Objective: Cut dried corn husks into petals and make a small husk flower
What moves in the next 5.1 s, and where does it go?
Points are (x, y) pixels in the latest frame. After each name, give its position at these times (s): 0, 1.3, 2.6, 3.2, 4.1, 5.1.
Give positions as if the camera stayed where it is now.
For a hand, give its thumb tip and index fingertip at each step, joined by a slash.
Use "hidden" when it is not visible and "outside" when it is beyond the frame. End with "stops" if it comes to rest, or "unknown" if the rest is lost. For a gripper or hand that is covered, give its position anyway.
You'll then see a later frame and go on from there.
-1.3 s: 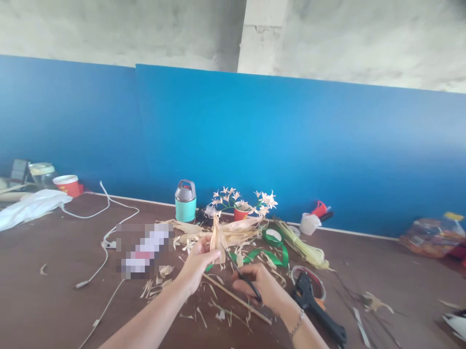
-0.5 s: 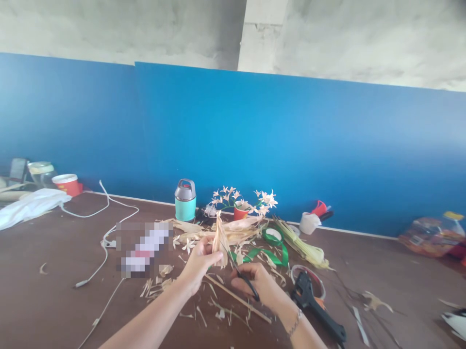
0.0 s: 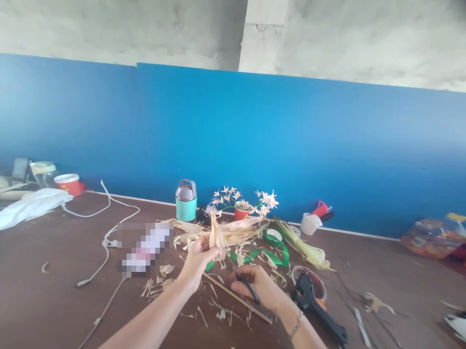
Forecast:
left hand: (222, 249)/(218, 238) (222, 246)/(216, 236) (222, 246)/(217, 237) (221, 245)/(216, 238) (224, 249)/(220, 240) (228, 253)/(223, 246)

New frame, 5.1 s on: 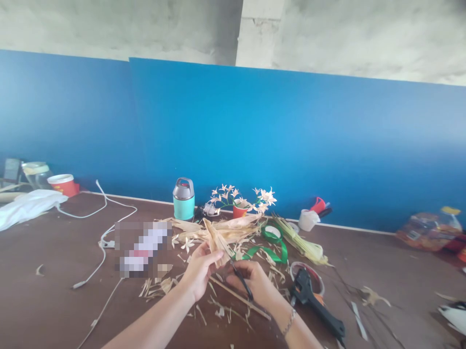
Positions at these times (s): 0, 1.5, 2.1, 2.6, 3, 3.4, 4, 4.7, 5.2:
dried corn husk piece: (217, 241) (215, 246) (200, 231) (208, 234) (208, 234) (211, 236) (213, 237) (213, 239) (209, 239)
black-handled scissors: (236, 272) (236, 276) (241, 277) (240, 277) (242, 278) (243, 279) (245, 280) (249, 279) (246, 275)
left hand: (226, 251)/(221, 244) (225, 252)/(223, 251) (209, 239)/(206, 244) (214, 248)/(214, 246) (215, 251)/(215, 246) (217, 254)/(217, 246) (219, 256)/(218, 250) (220, 259)/(221, 251) (218, 247)/(216, 242)
right hand: (224, 282)/(225, 279) (222, 280)/(225, 278) (231, 287)/(231, 287) (229, 286)/(229, 285) (231, 285)/(230, 286) (233, 285)/(231, 287) (235, 287)/(234, 290) (238, 287)/(238, 288) (236, 283)/(236, 282)

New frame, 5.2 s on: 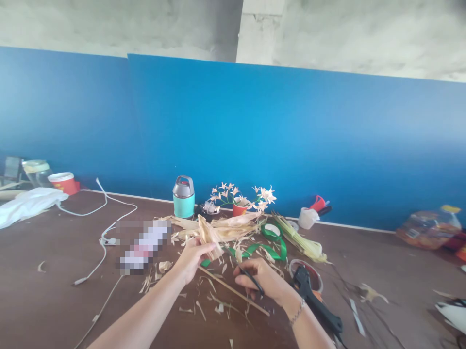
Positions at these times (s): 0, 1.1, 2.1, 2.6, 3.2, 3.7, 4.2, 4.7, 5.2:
left hand: (218, 244)/(216, 240) (220, 245)/(220, 243) (220, 245)/(220, 242) (220, 247)/(219, 244) (220, 249)/(219, 239) (221, 251)/(218, 239) (220, 253)/(217, 234) (220, 251)/(216, 233) (217, 246)/(213, 231)
right hand: (235, 280)/(235, 279) (227, 273)/(228, 276) (228, 276)/(230, 278) (230, 280)/(232, 282) stops

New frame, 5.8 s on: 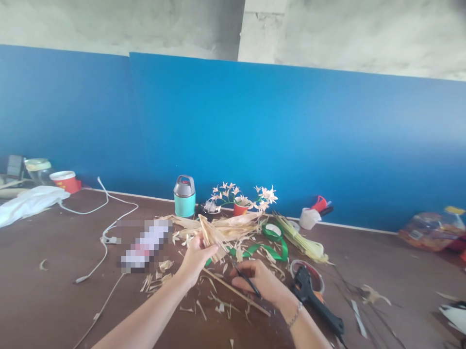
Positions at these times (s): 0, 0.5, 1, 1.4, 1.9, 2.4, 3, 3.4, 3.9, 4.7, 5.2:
dried corn husk piece: (211, 238) (212, 237) (212, 239) (210, 237) (210, 237) (210, 238) (208, 237) (208, 238) (211, 242) (216, 249) (219, 253)
left hand: (219, 245)/(216, 235) (219, 245)/(217, 236) (217, 239)/(217, 242) (218, 238)/(218, 240) (217, 238)/(217, 243) (216, 238)/(216, 244) (216, 237)/(217, 243) (216, 237)/(214, 245) (217, 239)/(217, 242) (225, 245)/(223, 242) (226, 250)/(226, 247)

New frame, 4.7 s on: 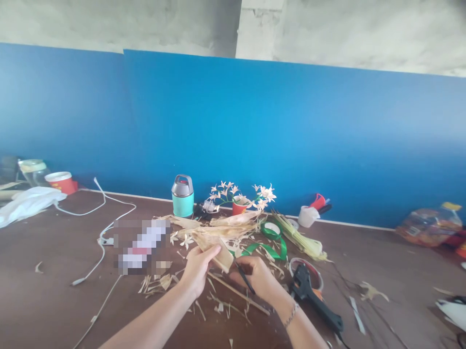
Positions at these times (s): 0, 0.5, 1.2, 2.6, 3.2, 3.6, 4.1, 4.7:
dried corn husk piece: (215, 248) (218, 253) (218, 253) (204, 231) (207, 232) stops
left hand: (223, 245)/(222, 241) (225, 249)/(224, 246) (226, 248)/(224, 244) (215, 239)/(215, 237) stops
right hand: (230, 278)/(229, 278) (227, 280)/(226, 275) (229, 276)/(224, 272) (232, 282)/(231, 283) (232, 283)/(231, 284) (233, 283)/(232, 285) (233, 283)/(232, 286) (235, 284)/(235, 289)

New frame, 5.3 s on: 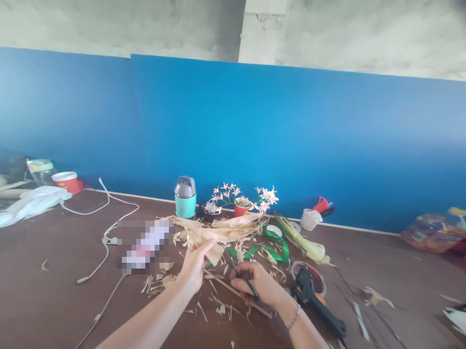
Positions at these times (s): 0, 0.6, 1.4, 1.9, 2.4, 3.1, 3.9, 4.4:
right hand: (229, 284)/(233, 285) (230, 279)/(233, 281) (230, 279)/(235, 282) (230, 280)/(235, 281) (232, 280)/(235, 283) (234, 283)/(235, 288) (238, 291)/(237, 295) (240, 289)/(238, 293)

